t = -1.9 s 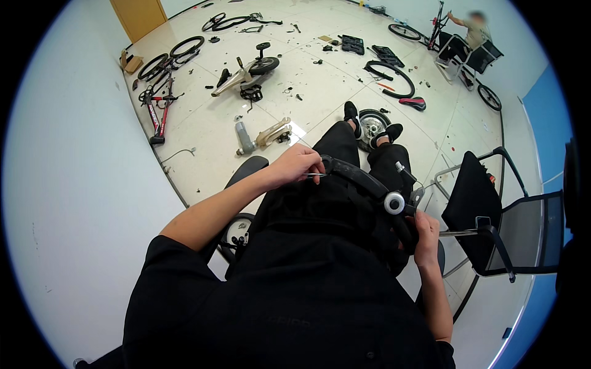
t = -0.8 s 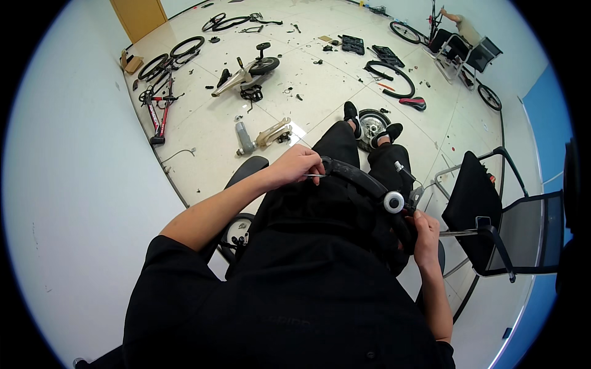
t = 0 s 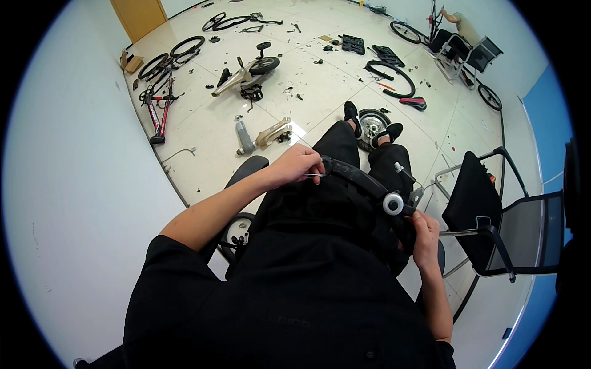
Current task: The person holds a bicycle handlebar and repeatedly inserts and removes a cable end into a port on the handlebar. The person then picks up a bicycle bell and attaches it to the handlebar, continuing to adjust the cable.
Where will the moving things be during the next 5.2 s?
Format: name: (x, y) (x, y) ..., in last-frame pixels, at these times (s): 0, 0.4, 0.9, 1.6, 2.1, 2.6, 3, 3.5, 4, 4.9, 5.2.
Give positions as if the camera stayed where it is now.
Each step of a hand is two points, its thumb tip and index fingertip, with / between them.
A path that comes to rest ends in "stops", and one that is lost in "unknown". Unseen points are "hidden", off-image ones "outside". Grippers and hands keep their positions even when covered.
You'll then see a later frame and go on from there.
thin silver hex key: (314, 175) (314, 175) (314, 175) (314, 176) (314, 175) (313, 174) (312, 172) (310, 179) (302, 189) (298, 188) (297, 184)
right hand: (418, 211)/(402, 224) (418, 212)/(402, 226) (419, 212)/(400, 218) (417, 212)/(401, 222) (418, 212)/(404, 224) (412, 215)/(401, 223) (423, 208)/(404, 221) (421, 209)/(401, 213) (416, 211)/(395, 216) (418, 209)/(397, 212) (423, 208)/(399, 211)

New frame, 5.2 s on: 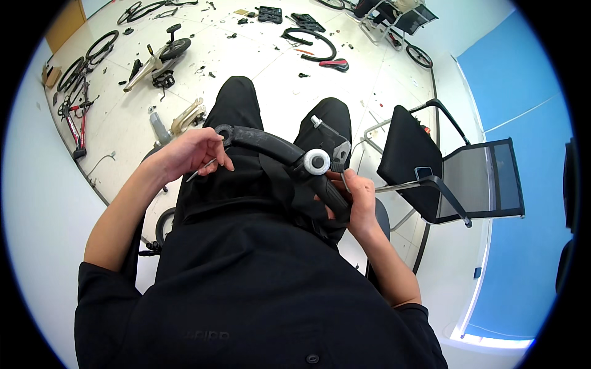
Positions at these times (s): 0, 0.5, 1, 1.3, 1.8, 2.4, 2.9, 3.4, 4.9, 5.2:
black handlebar with bell and brake lever: (288, 153) (308, 135) (314, 133) (305, 138) (300, 142) (299, 144) (300, 144) (297, 145) (294, 149) (294, 150)
thin silver hex key: (200, 169) (205, 153) (207, 156) (206, 154) (201, 156) (207, 154) (204, 157) (202, 154) (199, 153) (198, 153)
left hand: (219, 135)/(219, 162) (219, 123)/(222, 154) (210, 116)/(220, 130) (214, 124)/(220, 123) (216, 126)/(224, 124) (216, 121)/(220, 129) (219, 124)/(222, 133) (215, 124)/(216, 131) (212, 119)/(216, 130) (213, 119)/(217, 130)
right hand: (349, 169)/(322, 177) (368, 163)/(336, 167) (368, 162)/(339, 165) (367, 160)/(335, 168) (364, 160)/(330, 170) (359, 164)/(330, 171) (359, 164)/(331, 171) (361, 160)/(327, 172) (355, 170)/(321, 175) (353, 172)/(322, 171)

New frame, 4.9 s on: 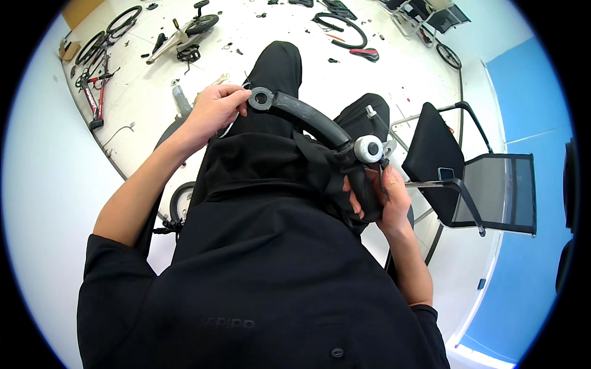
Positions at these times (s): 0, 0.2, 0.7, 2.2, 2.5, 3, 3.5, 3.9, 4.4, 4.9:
black handlebar with bell and brake lever: (332, 133) (332, 133) (331, 135) (358, 120) (392, 104) (397, 59) (224, 73) (194, 74) (177, 81) (180, 76)
thin silver hex key: (229, 126) (228, 127) (231, 125) (240, 118) (225, 102) (227, 86) hidden hidden hidden hidden
left hand: (246, 93)/(249, 105) (248, 93)/(250, 104) (248, 94)/(247, 110) (236, 88)/(244, 87) (224, 80)/(224, 66) (224, 38)/(238, 58) (214, 51)/(224, 63) (183, 44)/(189, 57) (160, 52)/(169, 64) (165, 53)/(171, 64)
right hand: (393, 162)/(356, 163) (391, 163)/(358, 159) (391, 169)/(359, 162) (380, 175)/(375, 156) (393, 163)/(407, 141) (386, 102)/(372, 99) (247, 122)/(260, 102) (521, 90)/(448, 27) (489, 148)/(522, 71) (276, 169)/(250, 136)

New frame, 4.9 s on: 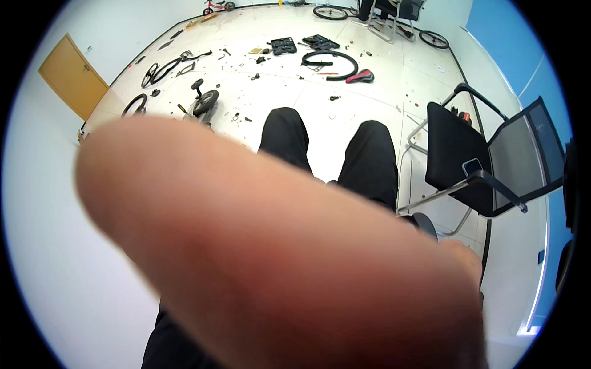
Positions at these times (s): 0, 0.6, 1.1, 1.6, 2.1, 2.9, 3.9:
black handlebar with bell and brake lever: (202, 164) (202, 159) (210, 166) (210, 168) (210, 169) (206, 150) (304, 185)
left hand: (182, 148)/(190, 156) (189, 144)/(200, 151) (191, 145)/(202, 153) (191, 146)/(201, 154) (189, 146)/(201, 154) (184, 129)/(196, 135) (249, 166)/(260, 171)
right hand: (295, 233)/(268, 210) (308, 239)/(286, 218) (242, 297)/(186, 267) (260, 333)/(209, 312) (251, 366)/(208, 345) (342, 188)/(334, 187) (359, 188)/(327, 207)

